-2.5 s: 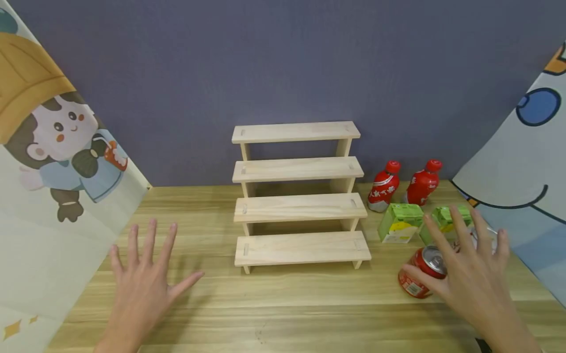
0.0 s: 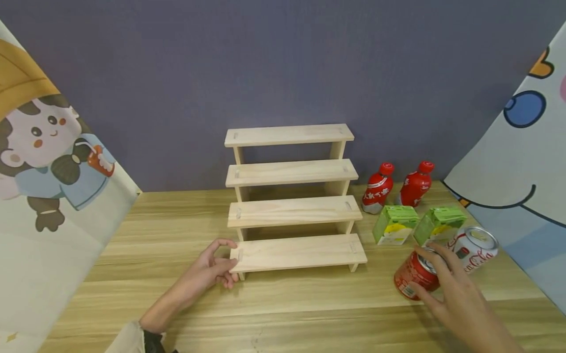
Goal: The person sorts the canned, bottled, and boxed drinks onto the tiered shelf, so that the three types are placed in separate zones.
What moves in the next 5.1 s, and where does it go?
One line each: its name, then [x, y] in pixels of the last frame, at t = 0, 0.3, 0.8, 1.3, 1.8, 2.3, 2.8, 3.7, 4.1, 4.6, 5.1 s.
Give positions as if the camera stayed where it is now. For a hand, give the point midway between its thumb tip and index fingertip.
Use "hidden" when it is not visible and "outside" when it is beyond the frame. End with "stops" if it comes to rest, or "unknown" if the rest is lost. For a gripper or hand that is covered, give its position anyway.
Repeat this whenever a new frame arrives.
red cola can: [417, 274] [417, 274] [419, 275] [416, 273] [412, 267] [405, 259] [387, 251] [359, 221] [344, 202] [322, 177] [308, 141]
right hand: [417, 271] [418, 271] [421, 272] [423, 272] [413, 266] [402, 260] [389, 252] [361, 224] [344, 203] [321, 176] [303, 132]

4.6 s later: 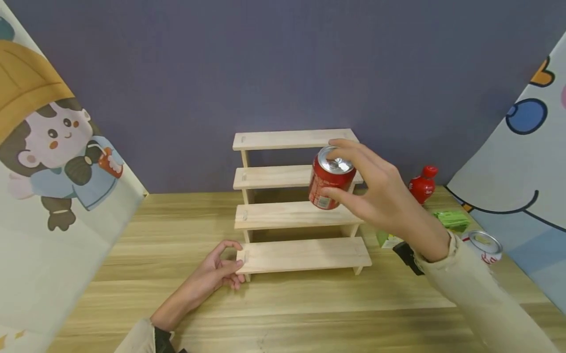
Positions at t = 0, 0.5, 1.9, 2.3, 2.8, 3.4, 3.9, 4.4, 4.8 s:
red cola can: [331, 178] [316, 144] [279, 116] stops
right hand: [329, 178] [311, 135] [273, 95] [272, 98] [280, 99] [296, 112] [305, 130] [321, 151] [323, 178]

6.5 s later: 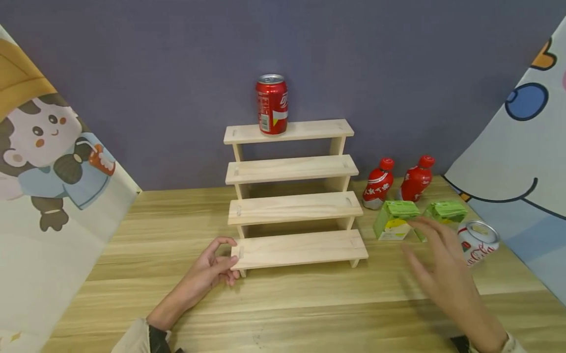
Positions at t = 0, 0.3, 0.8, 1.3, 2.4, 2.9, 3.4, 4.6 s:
white Coca-Cola can: [477, 242] [477, 242] [477, 242] [477, 242] [462, 238] [462, 241] [465, 245] [459, 242]
right hand: [411, 235] [438, 233] [466, 230] [485, 237] [481, 242] [477, 241] [478, 242] [464, 237]

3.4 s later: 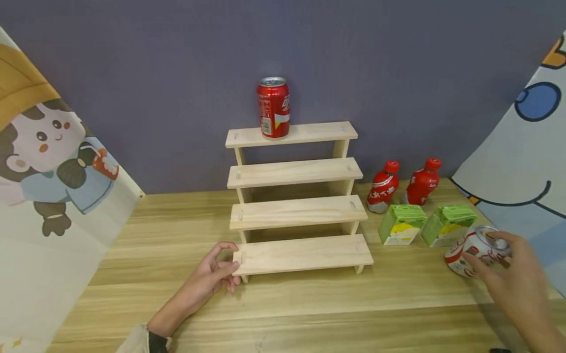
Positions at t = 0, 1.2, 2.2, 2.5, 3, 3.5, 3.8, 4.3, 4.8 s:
white Coca-Cola can: [476, 253] [469, 249] [449, 224] [442, 210] [420, 185] [403, 166] [387, 153] [356, 128] [344, 107]
right hand: [488, 248] [474, 243] [455, 215] [447, 202] [428, 178] [408, 155] [391, 142] [358, 113] [343, 86]

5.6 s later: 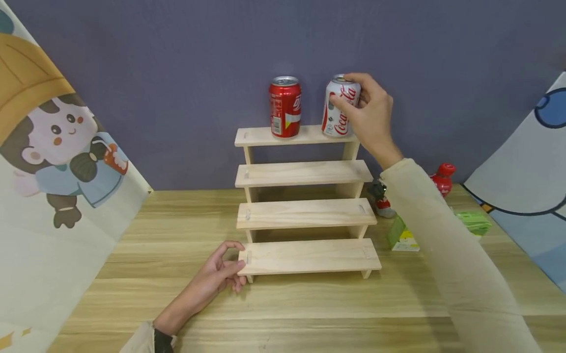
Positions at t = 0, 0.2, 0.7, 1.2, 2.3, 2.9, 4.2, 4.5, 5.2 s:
right hand: [341, 84] [341, 85] [344, 90] [356, 98] [380, 166] [405, 203] [410, 224] stops

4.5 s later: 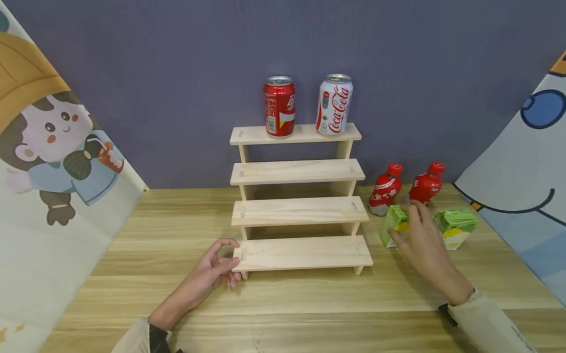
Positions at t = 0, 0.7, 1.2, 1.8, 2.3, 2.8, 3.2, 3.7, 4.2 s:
green juice carton: [398, 226] [399, 226] [400, 225] [403, 215] [402, 204] [394, 193] [378, 187] [347, 178] [312, 164]
right hand: [401, 221] [400, 221] [400, 218] [405, 208] [406, 199] [398, 186] [380, 177] [346, 168] [309, 150]

